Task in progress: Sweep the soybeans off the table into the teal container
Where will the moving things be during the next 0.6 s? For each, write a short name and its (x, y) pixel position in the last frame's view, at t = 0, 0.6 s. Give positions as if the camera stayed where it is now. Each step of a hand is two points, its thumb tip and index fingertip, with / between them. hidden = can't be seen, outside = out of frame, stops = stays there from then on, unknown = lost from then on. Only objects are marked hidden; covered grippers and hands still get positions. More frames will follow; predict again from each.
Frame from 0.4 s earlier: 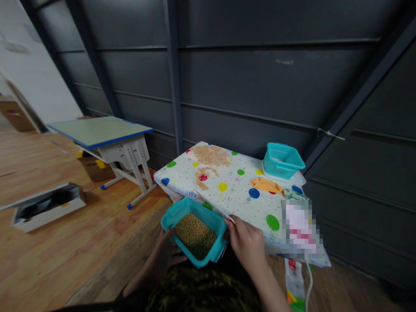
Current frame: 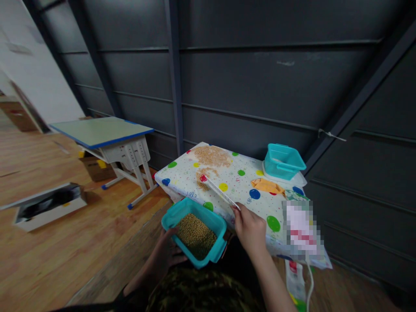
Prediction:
white plastic scraper: (220, 192) (208, 203)
right hand: (238, 207)/(232, 205) (225, 214)/(220, 214)

